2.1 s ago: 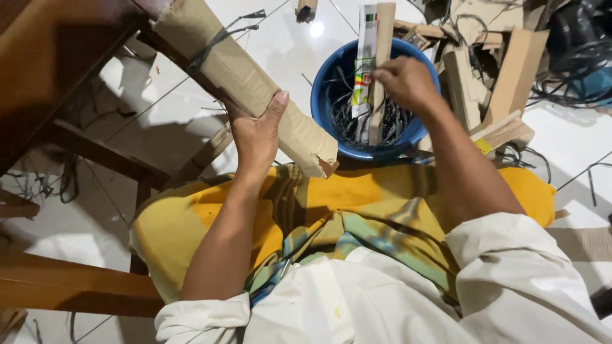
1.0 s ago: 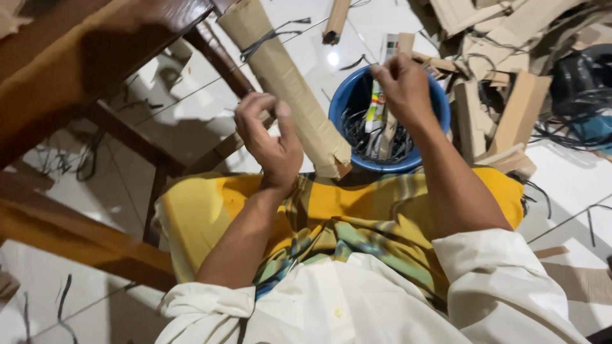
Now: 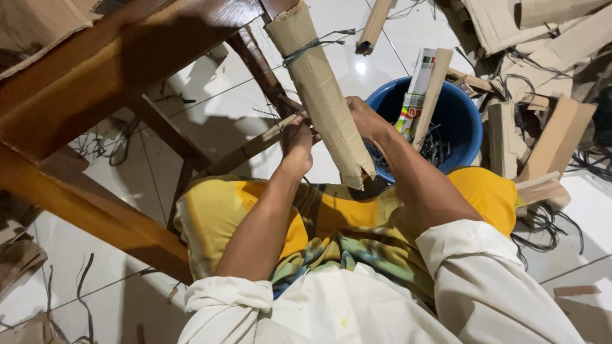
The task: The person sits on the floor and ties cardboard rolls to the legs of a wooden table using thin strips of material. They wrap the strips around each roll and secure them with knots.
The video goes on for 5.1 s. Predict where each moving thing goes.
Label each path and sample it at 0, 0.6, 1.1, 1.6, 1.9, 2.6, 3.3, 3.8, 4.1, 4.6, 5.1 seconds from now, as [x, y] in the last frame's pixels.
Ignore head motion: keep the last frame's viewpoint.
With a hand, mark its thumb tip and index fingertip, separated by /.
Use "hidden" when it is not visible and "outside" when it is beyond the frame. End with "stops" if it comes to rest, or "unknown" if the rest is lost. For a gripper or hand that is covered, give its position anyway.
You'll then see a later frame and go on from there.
thin black tying strip: hidden hidden [344, 96] [346, 83] [347, 81] [350, 89] [351, 88] [351, 88] [348, 98] [344, 103] [340, 106]
left hand: [304, 120]/[314, 116] [298, 100]/[303, 101] [268, 93]/[285, 102] [272, 94]/[288, 125] [268, 92]/[286, 121] [267, 96]/[273, 102] [311, 121]/[317, 115] [274, 126]/[270, 135] [313, 120]/[323, 117] [337, 120]/[344, 115] [344, 113]/[344, 111]
right hand: [319, 110]/[319, 118] [317, 107]/[317, 114] [345, 90]/[347, 100] [368, 68]/[364, 79] [372, 65]/[367, 81] [377, 65]/[367, 70] [331, 98]/[325, 101] [375, 77]/[380, 95] [364, 104]/[378, 118] [341, 129]/[346, 132] [355, 99]/[360, 107]

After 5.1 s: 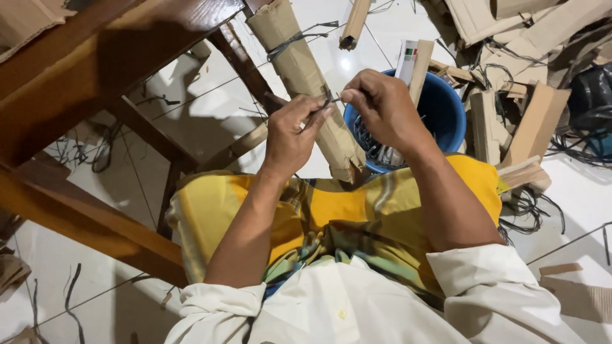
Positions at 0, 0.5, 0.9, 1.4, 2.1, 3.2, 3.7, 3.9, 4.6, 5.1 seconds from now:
thin black tying strip: [329, 99] [323, 103] [309, 99] [321, 122] [317, 105] [326, 102] [331, 96] [331, 94] [325, 99] [307, 87]
left hand: [333, 106]/[333, 105] [318, 101]/[307, 87] [298, 100]/[293, 80] [335, 128]/[314, 121] [292, 115]/[289, 131] [297, 99]/[307, 122] [317, 101]/[323, 102] [328, 107]/[332, 100] [320, 101]/[324, 98] [312, 97]/[303, 82]
right hand: [343, 92]/[348, 100] [341, 111]/[325, 87] [325, 113]/[317, 107] [329, 110]/[329, 114] [356, 92]/[357, 99] [364, 78]/[363, 90] [365, 91]/[359, 107] [345, 112]/[348, 125] [333, 95]/[328, 101] [322, 102]/[320, 99]

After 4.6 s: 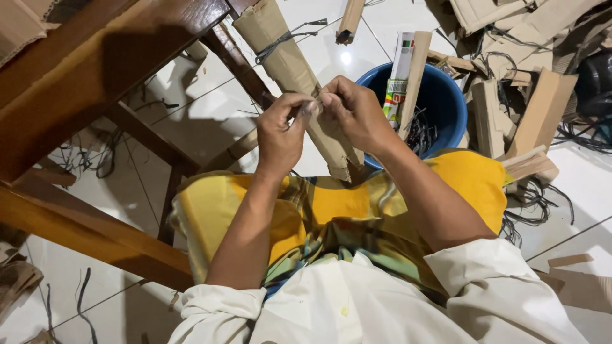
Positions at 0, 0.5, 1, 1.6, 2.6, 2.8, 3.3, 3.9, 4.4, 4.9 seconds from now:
thin black tying strip: [317, 99] [297, 88] [304, 94] [301, 92] [309, 93] [309, 94] [306, 106] [314, 100] stops
left hand: [311, 102]/[315, 99] [302, 98]/[292, 84] [314, 117]/[301, 87] [307, 110]/[298, 90] [313, 113]/[308, 105] [309, 109]/[307, 106] [295, 119]/[295, 121] [335, 128]/[308, 123] [332, 125]/[306, 116] [332, 128]/[304, 114]
right hand: [324, 95]/[320, 101] [313, 102]/[311, 100] [318, 100]/[312, 95] [316, 104]/[311, 106] [313, 104]/[307, 109] [312, 107]/[309, 110] [323, 98]/[324, 100] [318, 150]/[332, 103] [408, 85]/[402, 96] [417, 122]/[408, 123]

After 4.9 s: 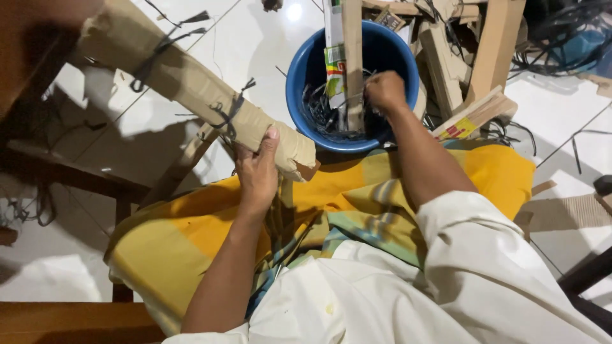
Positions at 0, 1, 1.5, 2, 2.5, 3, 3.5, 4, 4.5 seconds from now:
thin black tying strip: [358, 98] [396, 68] [367, 99] [319, 124] [314, 110] [274, 102] [271, 94] [264, 130] [288, 163]
left hand: [271, 132]/[238, 117] [271, 146]/[213, 136] [353, 142]/[356, 156] [320, 125]/[332, 143] [286, 148]/[301, 169] [236, 137]/[250, 133] [228, 125]/[232, 131] [266, 152]/[272, 146] [283, 156]/[290, 149]
right hand: [371, 88]/[362, 91] [406, 19]/outside [389, 19]/outside [325, 127]/[307, 110] [341, 59]/[340, 78] [283, 84]/[281, 85] [269, 115]/[271, 123] [306, 142]/[307, 149] [287, 151]/[269, 143]

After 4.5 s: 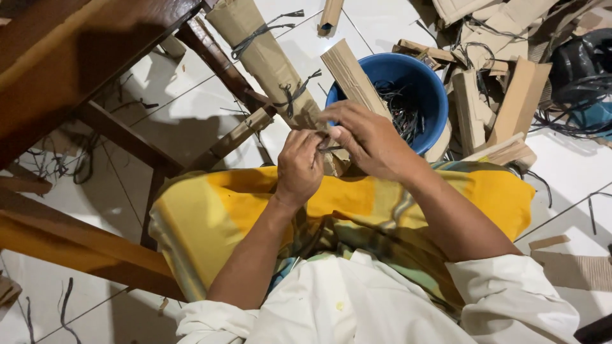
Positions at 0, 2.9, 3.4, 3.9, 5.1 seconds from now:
long creased cardboard piece: [499, 152] [464, 165] [474, 158] [464, 161] [140, 210]
right hand: [333, 129]/[318, 122] [504, 160]/[499, 162] [438, 150]/[443, 155] [425, 136]/[425, 143] [167, 313]/[166, 294]

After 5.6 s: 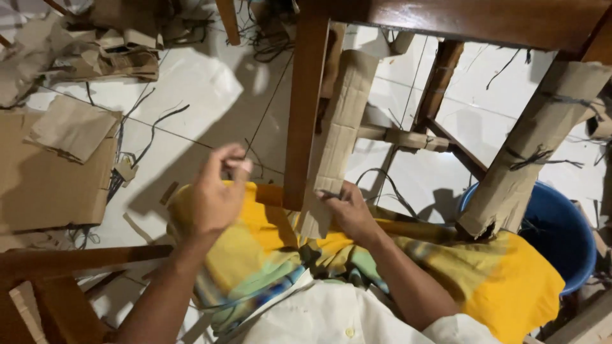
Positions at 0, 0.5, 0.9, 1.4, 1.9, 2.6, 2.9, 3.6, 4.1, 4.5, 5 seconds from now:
thin black tying strip: [329, 195] [345, 201] [326, 194] [330, 201] [324, 201] [308, 185] [307, 188] [300, 175] [314, 163] [337, 131] [373, 82]
long creased cardboard piece: [338, 141] [348, 146] [332, 143] [335, 151] [327, 143] [319, 135] [313, 134] [294, 141] [299, 121] [309, 109] [305, 121]
wooden chair with bare legs: [48, 272] [48, 272] [18, 290] [6, 315] [22, 310] [37, 305] stops
left hand: [246, 167]/[235, 147] [178, 179]/[175, 174] [84, 290]/[32, 302] [59, 309]/[37, 303] unknown
right hand: [319, 203]/[315, 203] [331, 205]/[334, 207] [312, 192]/[327, 203] [315, 197]/[314, 202] [315, 203]/[310, 205] [288, 193]/[306, 184] [277, 195]/[303, 183] [309, 157]/[303, 167] [313, 145]/[310, 154] [319, 143]/[321, 147] [383, 91]/[376, 113]

